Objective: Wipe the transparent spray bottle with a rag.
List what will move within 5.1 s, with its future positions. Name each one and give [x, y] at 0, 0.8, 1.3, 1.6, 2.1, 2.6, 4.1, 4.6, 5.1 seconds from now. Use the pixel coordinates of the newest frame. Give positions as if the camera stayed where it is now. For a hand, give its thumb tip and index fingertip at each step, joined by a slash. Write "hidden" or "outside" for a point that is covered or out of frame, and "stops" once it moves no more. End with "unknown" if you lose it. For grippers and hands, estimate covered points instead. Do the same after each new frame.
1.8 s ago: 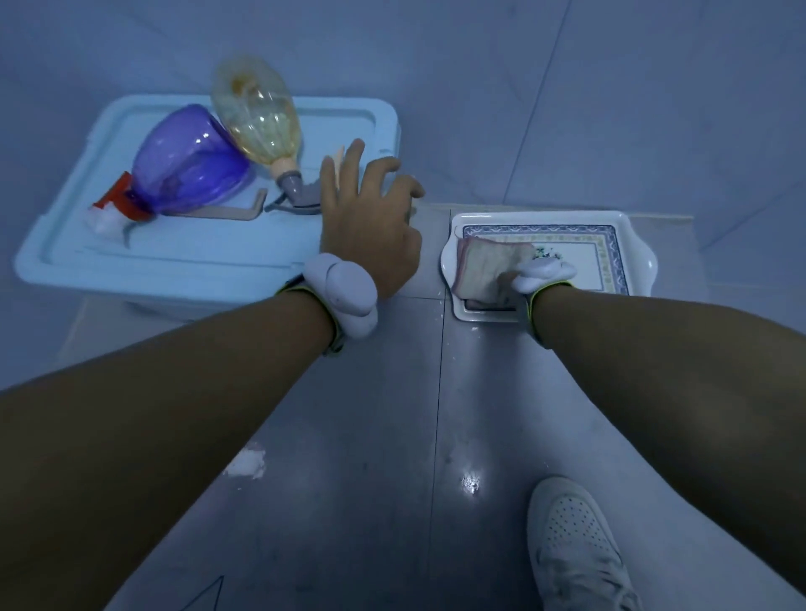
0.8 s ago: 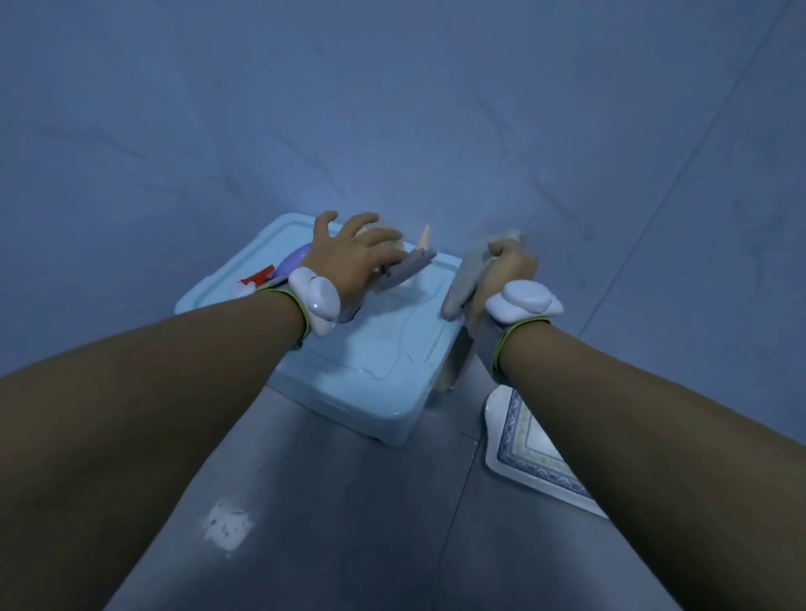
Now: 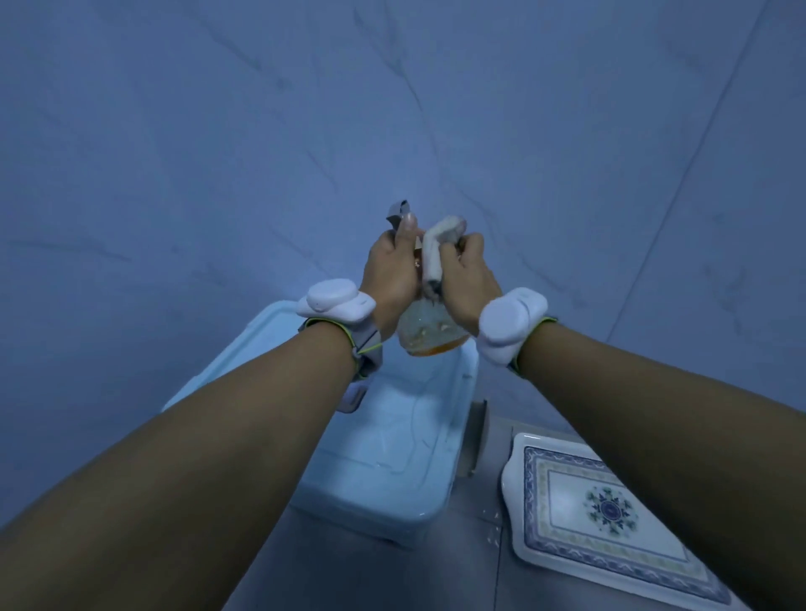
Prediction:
transparent yellowish spray bottle: [426, 317] [401, 312] [409, 309] [427, 300] [418, 275] [409, 284] [427, 267] [422, 283] [421, 274]
grey rag with pink edge: [437, 249] [437, 308] [433, 302] [434, 291] [436, 272] [427, 264] [436, 319] [439, 332] [447, 329]
left hand: [407, 214]/[424, 244] [387, 221]/[411, 253] [389, 213]/[413, 247] [402, 211]/[431, 240] [424, 216]/[411, 242] [422, 220]/[422, 240] [441, 215]/[421, 216] [433, 235]/[419, 238] [423, 225]/[412, 234]
right hand: [438, 245]/[446, 250] [416, 276]/[395, 284] [431, 263]/[416, 288] unknown

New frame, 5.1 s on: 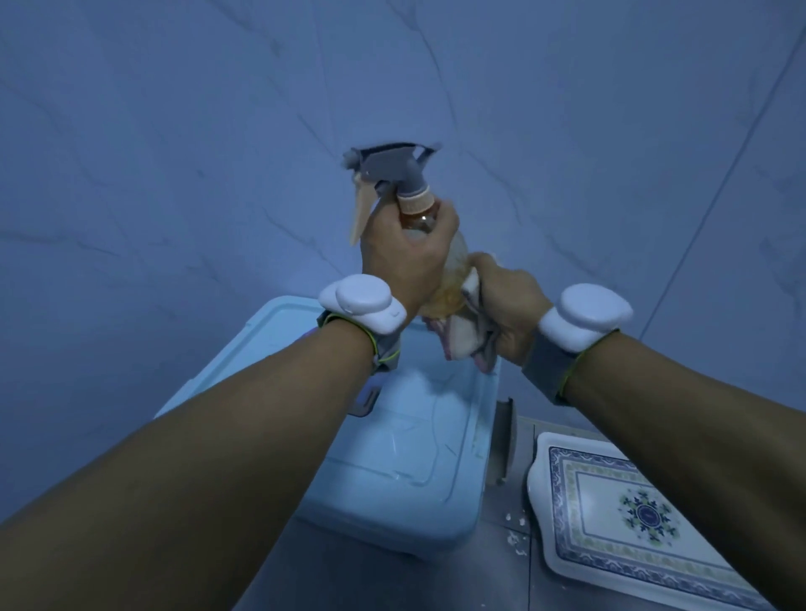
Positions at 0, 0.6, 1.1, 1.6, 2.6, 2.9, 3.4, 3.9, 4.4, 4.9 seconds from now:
transparent yellowish spray bottle: [443, 258] [449, 251] [490, 257] [462, 251] [431, 277] [399, 321] [413, 359] [408, 367] [398, 366] [415, 367]
grey rag with pink edge: [469, 321] [465, 200] [502, 347] [502, 257] [455, 340] [515, 214] [466, 228] [439, 239] [429, 247] [450, 225]
left hand: [445, 201]/[431, 213] [446, 144]/[446, 159] [493, 159]/[497, 200] [466, 154]/[470, 205] [432, 202]/[416, 226] [426, 257]/[405, 272] [464, 301]/[430, 312] [447, 280]/[431, 308] [441, 280]/[425, 289] [456, 289]/[450, 315]
right hand: [461, 251]/[455, 282] [472, 159]/[463, 195] [470, 247]/[426, 295] [514, 205]/[489, 233] [448, 271]/[427, 297] [562, 148]/[507, 210] [481, 177]/[473, 242] [426, 207]/[440, 244] [413, 224]/[418, 253] [451, 186]/[460, 252]

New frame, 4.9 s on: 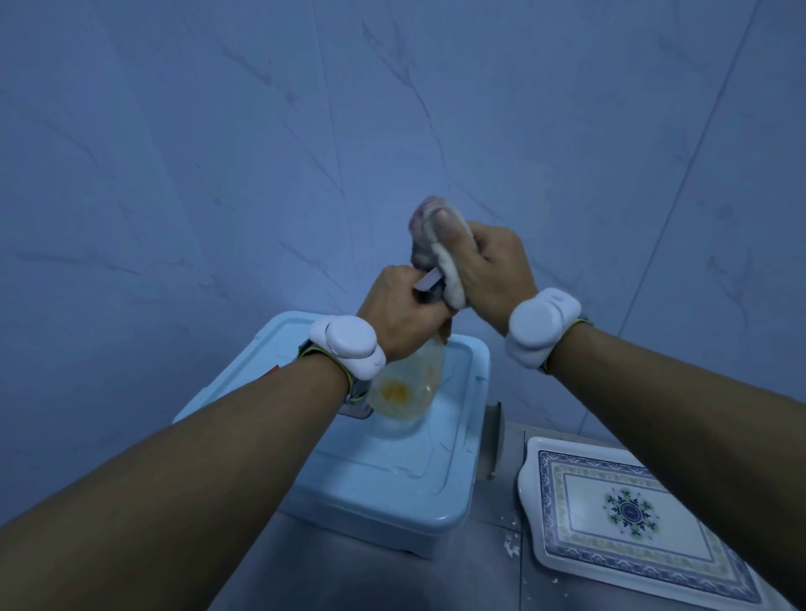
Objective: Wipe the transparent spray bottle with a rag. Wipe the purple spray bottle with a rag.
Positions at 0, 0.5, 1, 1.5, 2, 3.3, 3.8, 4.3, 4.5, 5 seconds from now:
transparent yellowish spray bottle: [412, 369] [411, 365] [419, 354] [398, 299] [423, 302] [433, 290] [434, 345] [426, 338] stops
purple spray bottle: [361, 373] [361, 373] [361, 373] [361, 373] [361, 373] [361, 373] [361, 373] [361, 373] [343, 362] [288, 330]
grey rag with pink edge: [440, 247] [451, 276] [455, 274] [454, 287] [457, 306] [455, 346] [479, 357] [461, 386] [434, 396] [373, 386]
left hand: [446, 300]/[442, 323] [421, 239]/[448, 294] [425, 240]/[444, 286] [367, 223]/[392, 260] [405, 200]/[422, 241] [407, 222]/[400, 223] [446, 289]/[432, 292] [390, 377]/[359, 299] [364, 394]/[331, 331] [278, 280]/[275, 324]
right hand: [440, 214]/[449, 269] [453, 240]/[428, 257] [445, 249]/[437, 261] [462, 247]/[432, 257] [423, 262]/[409, 277] [469, 300]/[467, 332] [516, 322]/[508, 335] [484, 330]/[479, 358] [444, 339]/[443, 378] [395, 355]/[361, 359]

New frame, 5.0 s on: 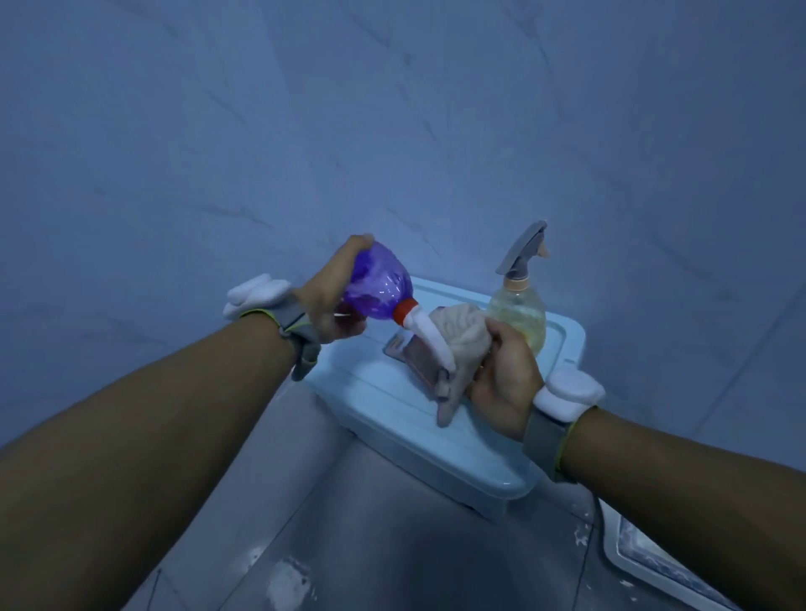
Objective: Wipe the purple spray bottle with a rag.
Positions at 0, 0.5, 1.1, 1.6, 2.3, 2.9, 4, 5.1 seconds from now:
purple spray bottle: [382, 286] [374, 268] [395, 143] [736, 117] outside outside outside outside
grey rag with pink edge: [456, 350] [439, 296] [545, 130] [791, 171] outside outside outside outside
left hand: [380, 241]/[375, 282] [365, 255]/[396, 271] [481, 186]/[516, 187] outside/[797, 171] [798, 192]/[763, 262] outside outside outside
right hand: [481, 324]/[447, 324] [471, 252]/[424, 265] [560, 117]/[551, 120] [767, 165]/[795, 180] outside outside outside outside

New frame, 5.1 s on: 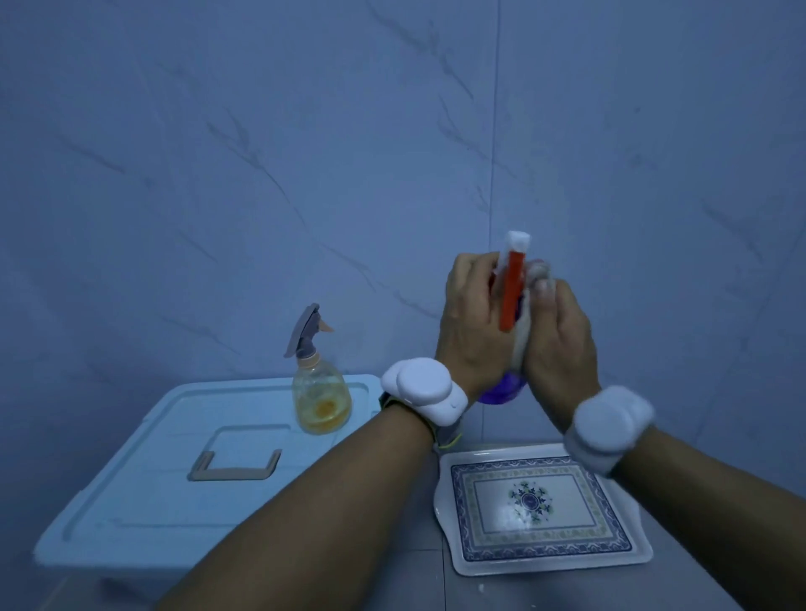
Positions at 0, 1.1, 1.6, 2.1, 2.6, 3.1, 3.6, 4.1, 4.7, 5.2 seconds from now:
purple spray bottle: [506, 334] [500, 374] [497, 317] [512, 346] [511, 322] [482, 341] [482, 362] [502, 384] [480, 410] [479, 442]
grey rag with pink edge: [526, 315] [544, 437] [523, 336] [559, 408] [547, 387] [517, 410] [517, 432] [549, 410] [549, 369] [510, 367]
left hand: [517, 272]/[513, 275] [510, 271]/[524, 291] [516, 263]/[514, 281] [513, 280]/[529, 303] [536, 289]/[501, 281] [501, 309]/[473, 295] [499, 332]/[479, 320] [512, 346]/[519, 342] [510, 377]/[492, 345] [520, 402]/[505, 404]
right hand: [539, 281]/[515, 297] [499, 370]/[486, 389] [551, 282]/[532, 299] [510, 336]/[489, 352] [541, 344]/[517, 331] [496, 356]/[475, 365] [515, 363]/[519, 390] [502, 349]/[492, 373] [571, 322]/[552, 346] [510, 325]/[499, 309]

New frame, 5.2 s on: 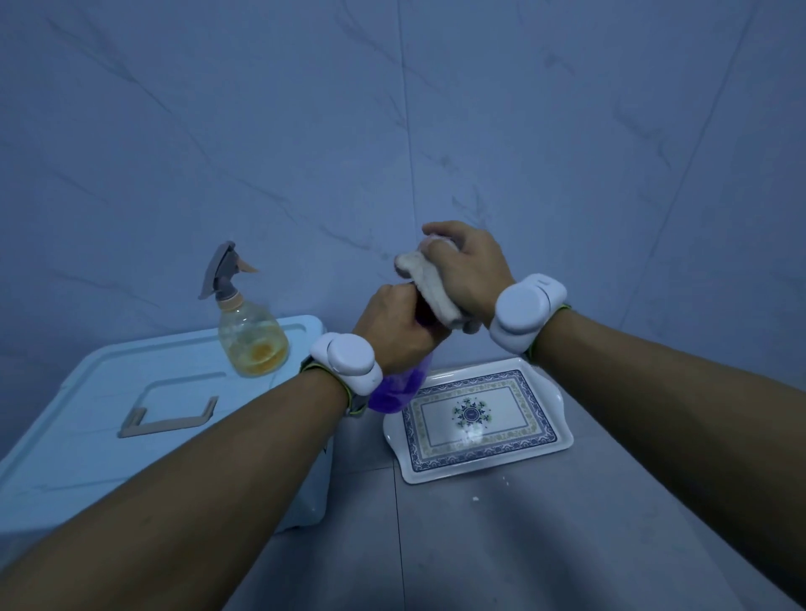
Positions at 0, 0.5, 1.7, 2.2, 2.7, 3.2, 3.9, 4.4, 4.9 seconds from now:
purple spray bottle: [405, 359] [419, 354] [410, 333] [396, 354] [409, 309] [427, 302] [409, 263] [424, 245] [416, 285]
grey rag with pink edge: [432, 285] [466, 259] [460, 324] [462, 300] [426, 278] [474, 339] [439, 247] [438, 319] [453, 330]
left hand: [442, 317]/[430, 321] [462, 319]/[453, 310] [426, 329]/[422, 326] [417, 313]/[417, 322] [416, 217]/[421, 241] [457, 205]/[442, 231] [417, 209]/[405, 219] [413, 192]/[399, 207] [404, 234]/[394, 244]
right hand: [428, 242]/[419, 229] [439, 259]/[464, 241] [458, 278]/[446, 300] [493, 258]/[461, 274] [438, 263]/[432, 266] [442, 283]/[429, 299] [433, 220]/[428, 239] [446, 287]/[434, 289] [454, 288]/[435, 301]

